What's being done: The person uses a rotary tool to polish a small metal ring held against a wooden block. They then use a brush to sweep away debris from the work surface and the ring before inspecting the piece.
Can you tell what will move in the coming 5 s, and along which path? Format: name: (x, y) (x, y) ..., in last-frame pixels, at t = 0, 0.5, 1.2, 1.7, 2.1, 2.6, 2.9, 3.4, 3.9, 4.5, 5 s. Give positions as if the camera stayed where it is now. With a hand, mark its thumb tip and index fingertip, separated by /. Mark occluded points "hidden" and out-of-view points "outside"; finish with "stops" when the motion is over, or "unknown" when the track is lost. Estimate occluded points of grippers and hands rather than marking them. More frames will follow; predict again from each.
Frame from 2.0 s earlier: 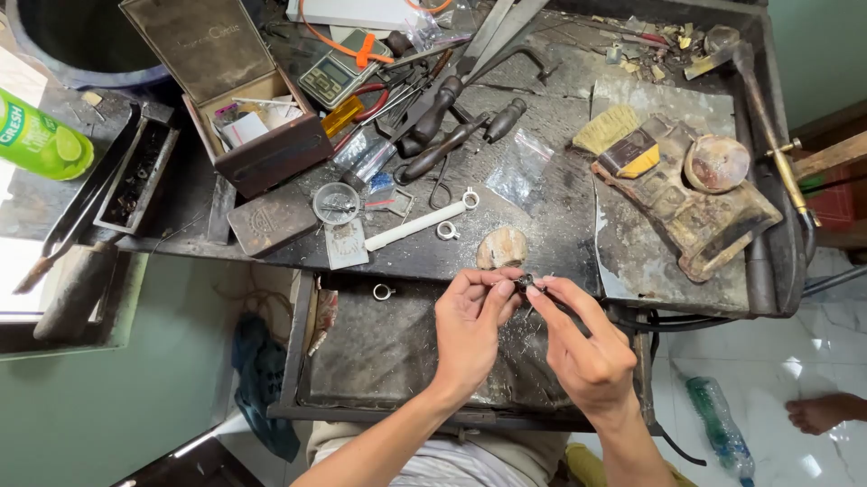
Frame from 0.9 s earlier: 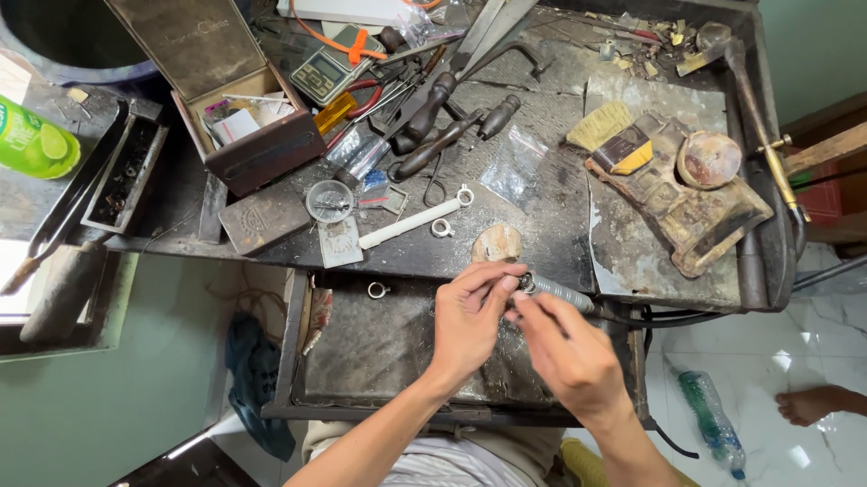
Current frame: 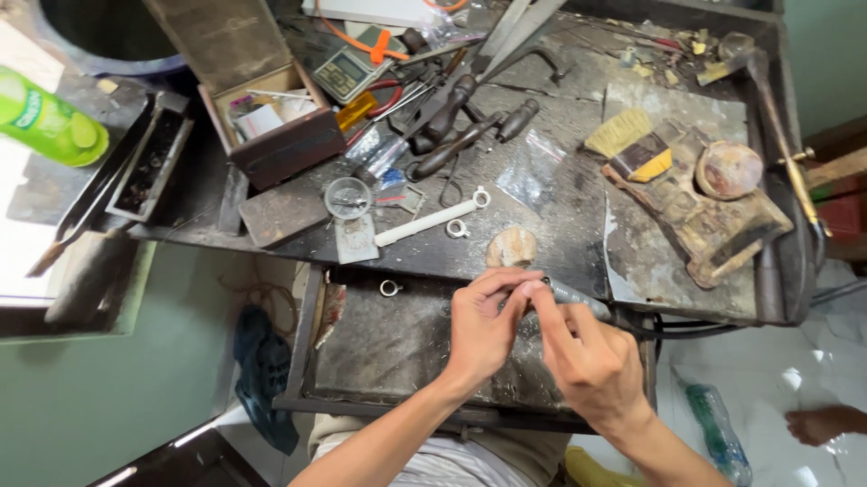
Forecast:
small metal chuck key: hidden hidden hidden (543, 302) (562, 281) hidden hidden hidden hidden hidden hidden
right hand: (559, 309)/(538, 286) (562, 315)/(551, 287) (548, 304)/(552, 288) (550, 310)/(556, 289) (570, 311)/(557, 279) (561, 318)/(532, 285) (561, 316)/(550, 298) (569, 314)/(551, 291) (571, 306)/(546, 282) (552, 307)/(559, 291) (598, 318)/(560, 285)

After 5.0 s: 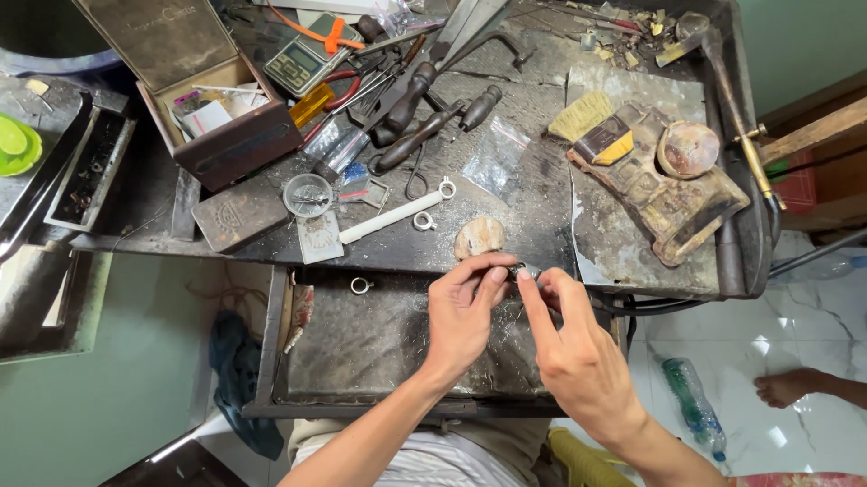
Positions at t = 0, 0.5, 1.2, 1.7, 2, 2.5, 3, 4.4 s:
small metal chuck key: hidden hidden (539, 280) (532, 289) (528, 295) (525, 291) (525, 276) (539, 257)
right hand: (564, 304)/(526, 273) (523, 299)/(525, 280) (556, 303)/(532, 277) (530, 295)/(520, 275) (588, 305)/(538, 269) (526, 300)/(536, 289) (532, 270)/(535, 279) (535, 254)/(543, 260)

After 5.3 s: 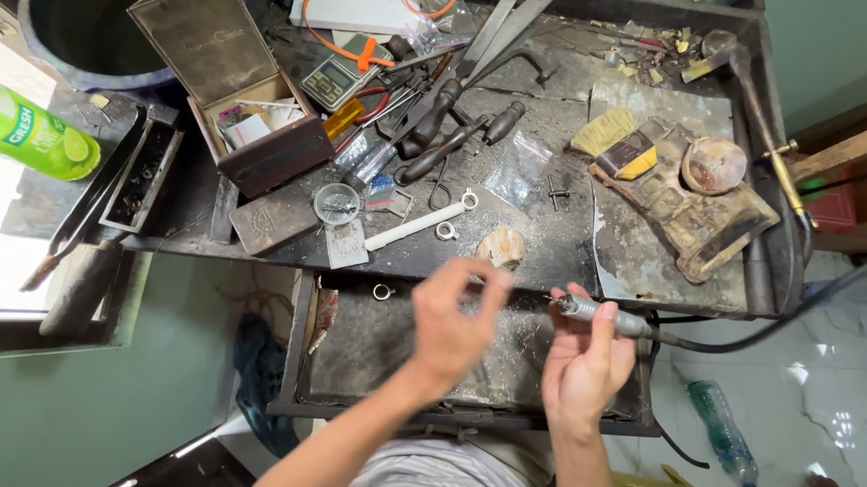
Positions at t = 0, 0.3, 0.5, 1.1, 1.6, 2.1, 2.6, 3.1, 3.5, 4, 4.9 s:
silver rotary tool handpiece: (603, 315) (624, 311) (626, 304) (610, 303) (608, 302) (610, 302) (605, 299) (578, 295) (560, 298) (580, 297) (620, 265)
white stick: (415, 226) (415, 226) (415, 226) (415, 226) (415, 226) (415, 226) (420, 222) (467, 275) (477, 286) (384, 153) (389, 181)
small silver ring: (444, 231) (444, 231) (444, 231) (444, 231) (444, 231) (444, 231) (444, 231) (444, 231) (444, 231) (444, 231) (460, 221)
left hand: (505, 275)/(499, 282) (377, 202)/(372, 191) (363, 203)/(356, 194) (291, 197)/(282, 187) (374, 184)/(359, 139) (349, 113)/(341, 66) (417, 231)/(406, 221) (467, 300)/(461, 295) (475, 304)/(465, 300) (395, 168)/(378, 148) (450, 224)/(469, 185)
right hand: (610, 308)/(597, 304) (627, 297)/(622, 301) (630, 292)/(631, 292) (613, 289)/(616, 291) (608, 289)/(613, 291) (608, 288)/(615, 290) (601, 289)/(615, 289) (569, 287)/(587, 285) (548, 292)/(571, 290) (570, 288)/(590, 288) (625, 255)/(646, 251)

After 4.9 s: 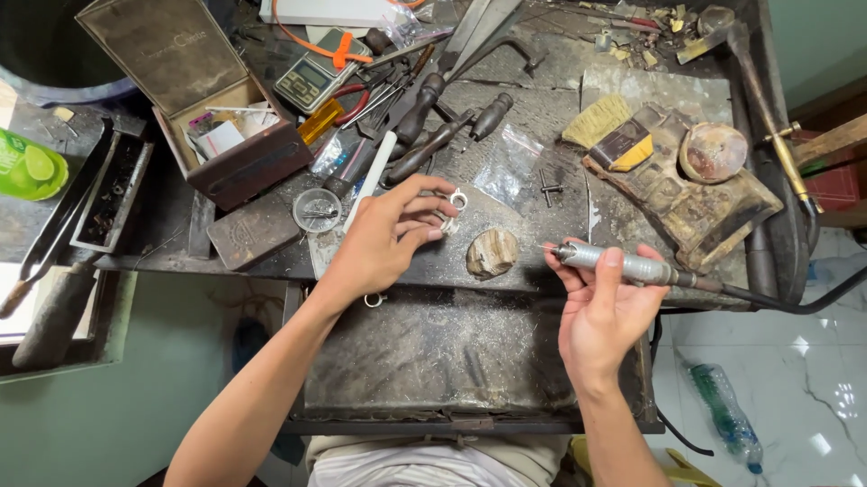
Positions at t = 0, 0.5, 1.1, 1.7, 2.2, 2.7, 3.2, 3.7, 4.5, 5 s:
silver rotary tool handpiece: (616, 264) (589, 239) (587, 240) (580, 236) (580, 236) (575, 235) (577, 239) (586, 245) (573, 236) (588, 248)
small silver ring: (446, 226) (492, 225) (502, 225) stops
left hand: (436, 229)/(454, 187) (485, 221)/(506, 210) (498, 228)/(504, 216) (501, 230)/(505, 230) stops
right hand: (621, 254)/(642, 248) (580, 229)/(608, 220) (566, 227)/(605, 222) (542, 226)/(599, 220) (540, 231)/(595, 222) (536, 229)/(586, 220) (538, 230)/(590, 223) (543, 231)/(594, 226) (533, 233)/(580, 223) (540, 234)/(593, 233)

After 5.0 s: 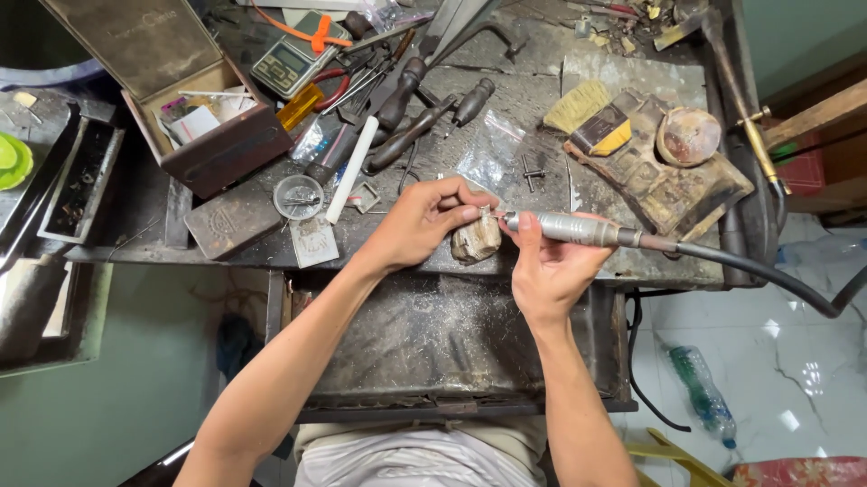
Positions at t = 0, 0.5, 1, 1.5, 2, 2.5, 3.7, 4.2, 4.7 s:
right hand: (520, 215)/(571, 214) (512, 220)/(567, 214) (515, 216)/(554, 217) (518, 218)/(549, 219) (516, 218)/(547, 219) (519, 215)/(556, 216) (593, 187)/(557, 215) (576, 184)/(557, 214) (554, 184)/(549, 213)

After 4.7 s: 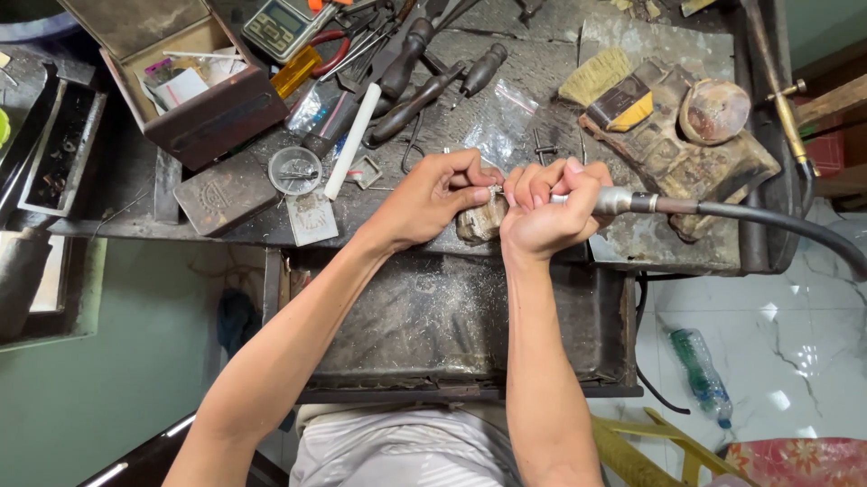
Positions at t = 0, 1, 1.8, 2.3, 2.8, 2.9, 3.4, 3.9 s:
right hand: (573, 161)/(566, 193) (579, 165)/(571, 195) (572, 163)/(567, 193) (560, 167)/(557, 195) (580, 172)/(574, 201) (581, 173)/(575, 202) (569, 174)/(565, 202) (577, 177)/(563, 213)

